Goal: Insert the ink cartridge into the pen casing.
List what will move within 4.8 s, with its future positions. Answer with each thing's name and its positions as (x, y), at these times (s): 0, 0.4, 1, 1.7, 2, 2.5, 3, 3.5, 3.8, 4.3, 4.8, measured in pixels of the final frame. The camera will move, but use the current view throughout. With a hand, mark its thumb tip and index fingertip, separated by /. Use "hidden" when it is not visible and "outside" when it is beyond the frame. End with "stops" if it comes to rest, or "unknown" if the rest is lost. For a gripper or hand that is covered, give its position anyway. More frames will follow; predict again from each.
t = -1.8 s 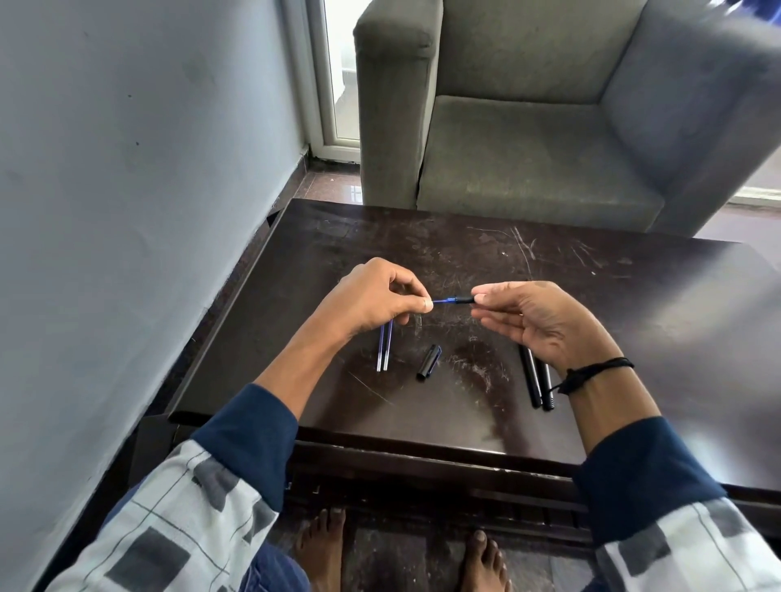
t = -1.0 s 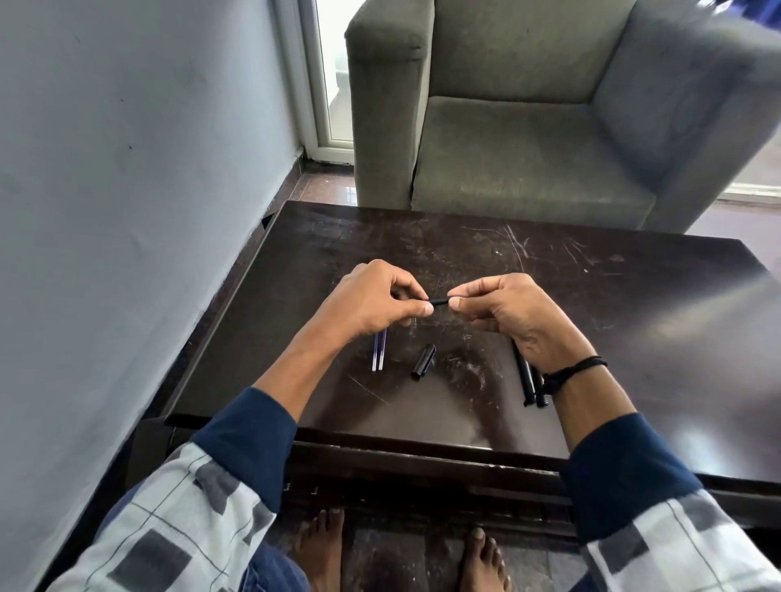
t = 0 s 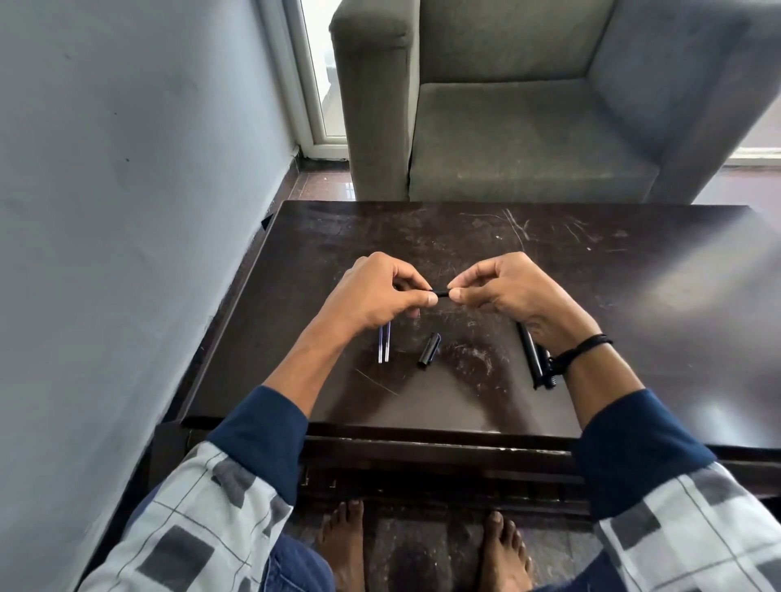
right hand: (449, 299)/(453, 295) (445, 297)/(450, 294) (441, 287)/(451, 304) (443, 291)/(449, 298) (437, 289)/(446, 297) (436, 291)/(446, 301) (438, 276)/(446, 309) (435, 279)/(443, 309) (436, 275)/(443, 310) (435, 278)/(443, 305) (443, 277)/(454, 307)

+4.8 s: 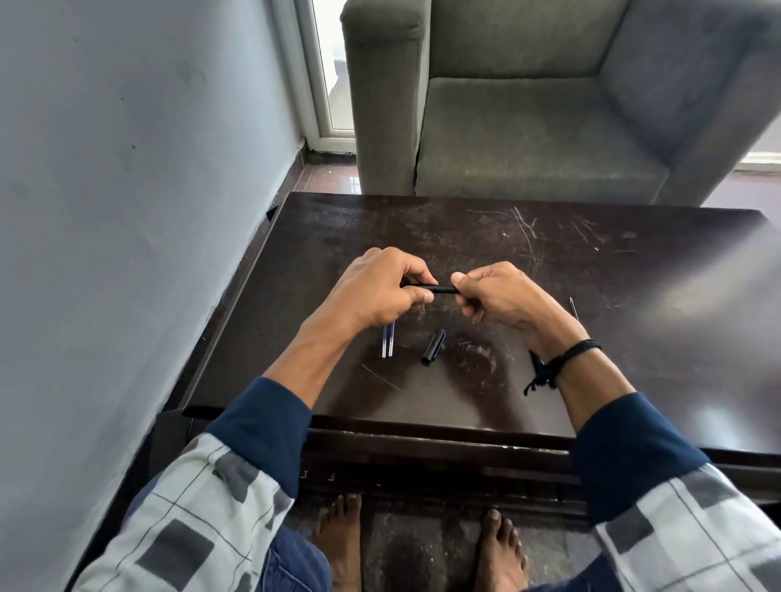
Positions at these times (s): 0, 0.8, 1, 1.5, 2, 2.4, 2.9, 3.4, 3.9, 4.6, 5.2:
black pen barrel: (417, 286) (380, 269) (387, 275) (394, 286) (404, 290) (409, 288) (413, 288) (425, 271) (441, 258) (441, 250) (443, 251)
black and blue pen tip section: (449, 289) (415, 268) (420, 273) (426, 288) hidden hidden hidden hidden hidden hidden hidden
black pen cap: (433, 347) (452, 331) (470, 285) (457, 288) (441, 293) (444, 290) (449, 288) (466, 265) (487, 257) (479, 249) (479, 252)
left hand: (430, 294)/(436, 287) (398, 277)/(400, 272) (398, 284)/(401, 274) (405, 295)/(411, 284) (419, 299)/(422, 292) (423, 297)/(427, 291) (428, 300)/(432, 291) (420, 277)/(422, 274) (422, 265)/(425, 252) (419, 251)/(419, 243) (417, 251)/(412, 237)
right hand: (450, 273)/(461, 304) (455, 344)/(449, 329) (467, 297)/(472, 284) (455, 298)/(459, 289) (451, 299)/(446, 288) (451, 296)/(444, 288) (456, 294)/(450, 283) (478, 266)/(482, 260) (478, 263)/(481, 253) (477, 251)/(475, 242) (539, 261)/(538, 256)

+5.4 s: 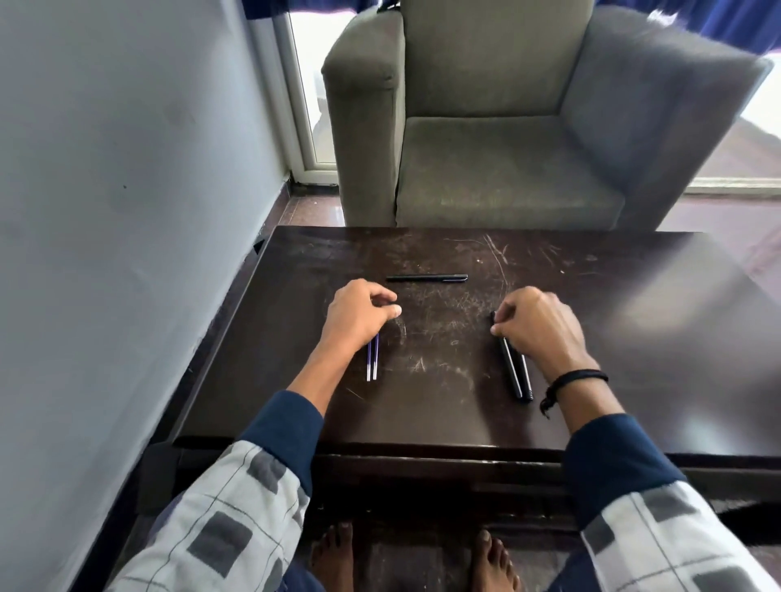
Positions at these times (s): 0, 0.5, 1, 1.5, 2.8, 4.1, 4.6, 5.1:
black pen barrel: (509, 365) (484, 338) (447, 327) (421, 318) (422, 315) (406, 326) (402, 317) (402, 312)
black pen cap: (495, 321) (478, 325) (482, 295) (459, 302) (455, 307) (449, 350) stops
left hand: (399, 310)/(396, 298) (431, 313)/(429, 313) (457, 332)/(449, 319) (434, 318)/(436, 328) (442, 307)/(443, 302) (420, 330)/(420, 337) (425, 328)/(422, 324) (422, 321)/(419, 318)
right hand: (497, 331)/(496, 324) (497, 341)/(494, 328) (466, 303)/(483, 285) (448, 310)/(455, 295) (451, 316)/(451, 309) (458, 335)/(453, 330) (434, 305)/(440, 323) (432, 297)/(441, 319)

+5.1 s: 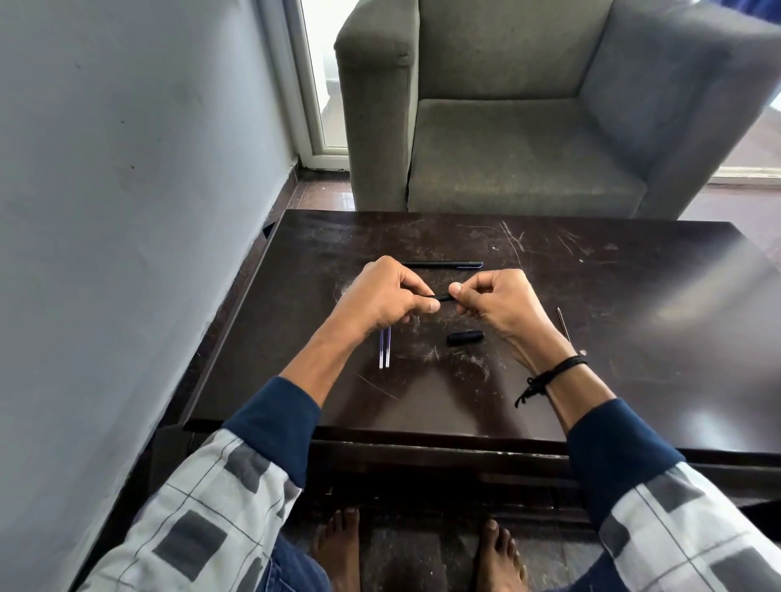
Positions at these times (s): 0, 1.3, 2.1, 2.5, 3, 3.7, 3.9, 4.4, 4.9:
right hand: (448, 284)/(456, 306) (444, 299)/(448, 298) (447, 297)/(453, 297) (448, 293)/(452, 297) (448, 301)/(455, 303) (448, 294)/(454, 302) (449, 302)/(454, 296) (445, 291)/(453, 293) (447, 299)/(454, 305)

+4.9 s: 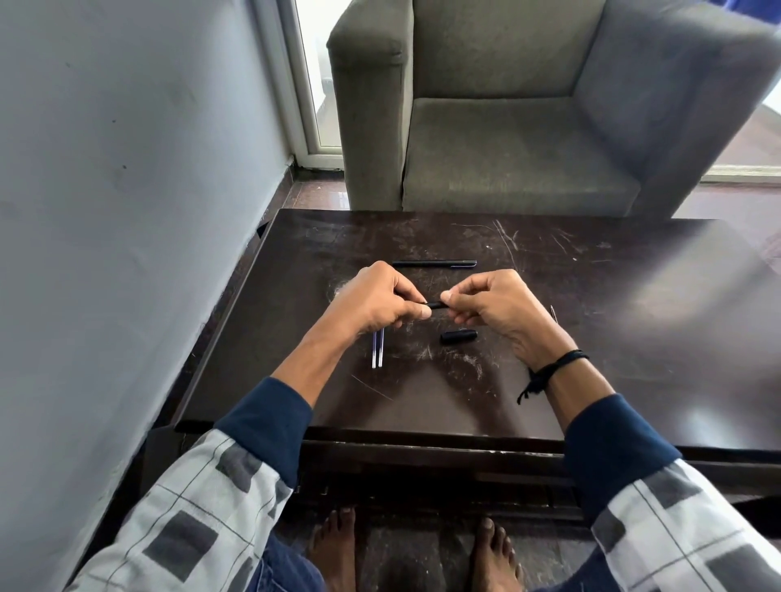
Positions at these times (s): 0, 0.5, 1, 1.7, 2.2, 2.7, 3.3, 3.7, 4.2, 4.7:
black pen barrel: (414, 303) (414, 302) (414, 302) (415, 304) (414, 301) (406, 300) (395, 293) (396, 293) (401, 292) (401, 287)
black and blue pen tip section: (439, 305) (435, 304) (440, 305) (437, 306) (437, 305) (442, 307) (469, 335) (466, 344) (473, 350) (473, 350)
blue ink cartridge: hidden hidden hidden hidden hidden hidden (430, 298) (432, 297) (433, 295) (452, 284)
left hand: (431, 314)/(427, 312) (428, 313)/(426, 309) (430, 313)/(429, 310) (430, 313)/(428, 312) (431, 312)/(429, 310) (428, 315)/(429, 309) (417, 305)/(416, 305) (417, 305)/(419, 304) (425, 304)/(429, 300) (426, 297)/(428, 295)
right hand: (440, 298)/(447, 304) (434, 298)/(442, 294) (439, 292)/(445, 302) (438, 305)/(442, 303) (436, 301)/(438, 297) (448, 307)/(446, 303) (480, 348)/(474, 333) (473, 348)/(465, 336) (444, 292)/(446, 295) (454, 280)/(454, 281)

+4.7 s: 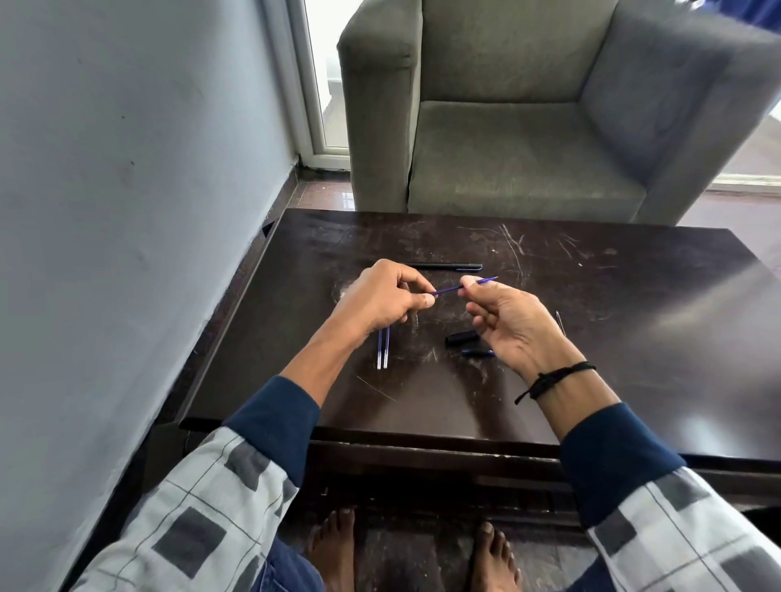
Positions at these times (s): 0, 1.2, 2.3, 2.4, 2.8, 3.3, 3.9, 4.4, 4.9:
black pen barrel: (408, 289) (395, 278) (380, 266) (377, 267) (362, 262) (361, 262) (371, 276) (388, 293) (397, 296)
blue ink cartridge: (461, 287) (579, 358) (578, 356) stops
blue ink cartridge: (386, 343) (386, 343) (386, 343) (386, 343) (386, 343) (383, 331) (402, 314) (436, 290) (437, 294)
left hand: (433, 299)/(435, 297) (420, 294)/(419, 290) (403, 282)/(404, 279) (399, 283)/(399, 279) (385, 283)/(382, 278) (384, 282)/(380, 277) (377, 295)/(381, 283) (391, 307)/(397, 296) (402, 310)/(410, 301)
right hand: (461, 284)/(461, 285) (569, 318)/(577, 318) (582, 327)/(568, 322) (579, 316)/(564, 312) (414, 342)/(400, 335) (401, 344)/(386, 339) (411, 325)/(398, 325) (429, 295)/(425, 292) (422, 303)/(422, 295)

